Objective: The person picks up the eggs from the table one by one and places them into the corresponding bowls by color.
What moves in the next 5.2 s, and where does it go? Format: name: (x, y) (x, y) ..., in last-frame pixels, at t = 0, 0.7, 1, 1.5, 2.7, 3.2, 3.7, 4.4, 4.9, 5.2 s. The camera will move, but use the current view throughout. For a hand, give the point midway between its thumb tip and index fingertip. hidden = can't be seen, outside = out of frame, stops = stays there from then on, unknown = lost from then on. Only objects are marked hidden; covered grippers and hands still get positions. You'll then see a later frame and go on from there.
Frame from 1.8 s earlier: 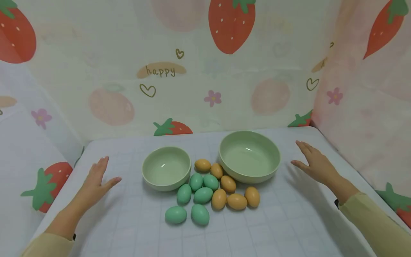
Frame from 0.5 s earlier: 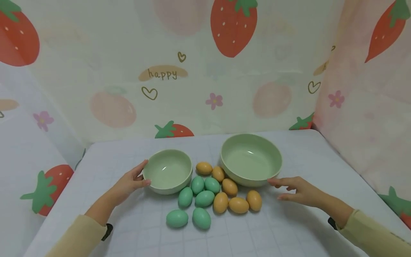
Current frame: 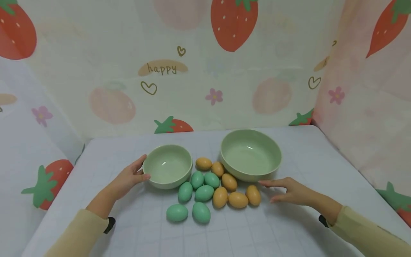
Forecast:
orange egg: (253, 195) (254, 196) (254, 197) (254, 197) (239, 179) (228, 168) (218, 160) (201, 155) (191, 153) (187, 151)
right hand: (256, 187) (247, 190) (245, 191) (246, 192) (232, 172) (222, 163) (211, 155) (196, 151) (187, 150) (183, 149)

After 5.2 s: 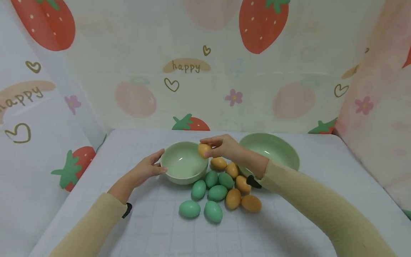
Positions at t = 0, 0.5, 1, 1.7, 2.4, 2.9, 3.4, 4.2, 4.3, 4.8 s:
orange egg: (205, 150) (198, 150) (190, 155) (184, 158) (177, 170) (177, 171) (184, 172) stops
right hand: (201, 148) (196, 147) (188, 151) (182, 155) (177, 166) (177, 164) (189, 153) (223, 151) (226, 153) (237, 164)

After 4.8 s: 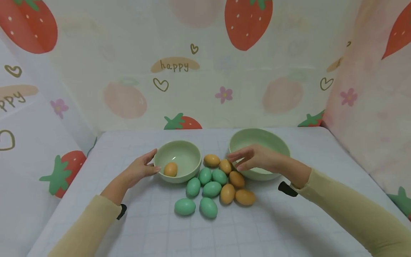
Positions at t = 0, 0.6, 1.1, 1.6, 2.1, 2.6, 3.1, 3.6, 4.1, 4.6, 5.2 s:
orange egg: (245, 198) (245, 198) (245, 198) (245, 197) (245, 199) (246, 199) (249, 191) (242, 183) (235, 178) (226, 167) (215, 162)
right hand: (228, 161) (242, 180) (245, 189) (241, 190) (237, 192) (238, 193) (240, 186) (235, 177) (229, 170) (220, 161) (210, 157)

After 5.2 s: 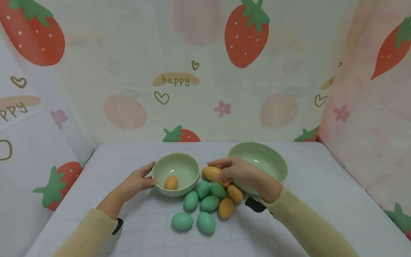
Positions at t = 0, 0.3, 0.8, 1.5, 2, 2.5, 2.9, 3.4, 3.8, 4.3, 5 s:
orange egg: (214, 174) (211, 172) (206, 168) (192, 165) (183, 170) (182, 172) (182, 177) (181, 184) stops
right hand: (209, 169) (206, 167) (201, 163) (190, 161) (181, 165) (179, 168) (179, 173) (178, 181) (176, 182) (176, 177) (189, 162)

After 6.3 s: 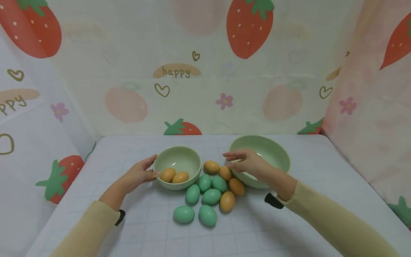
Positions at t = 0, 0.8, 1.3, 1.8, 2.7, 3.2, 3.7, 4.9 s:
orange egg: (236, 187) (236, 187) (236, 187) (236, 187) (236, 186) (239, 190) (240, 192) (235, 177)
right hand: (222, 159) (234, 175) (237, 185) (234, 185) (231, 183) (233, 185) (235, 187) (231, 171)

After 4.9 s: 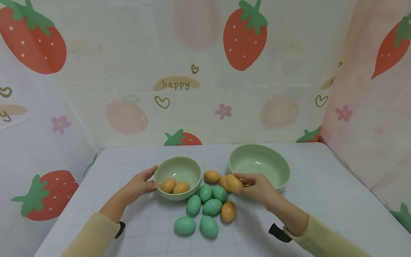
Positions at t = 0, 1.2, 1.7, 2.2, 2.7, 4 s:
orange egg: (234, 183) (223, 174) (217, 173) (212, 173) (208, 172) (189, 167)
right hand: (230, 179) (220, 170) (215, 168) (210, 168) (206, 168) (188, 163)

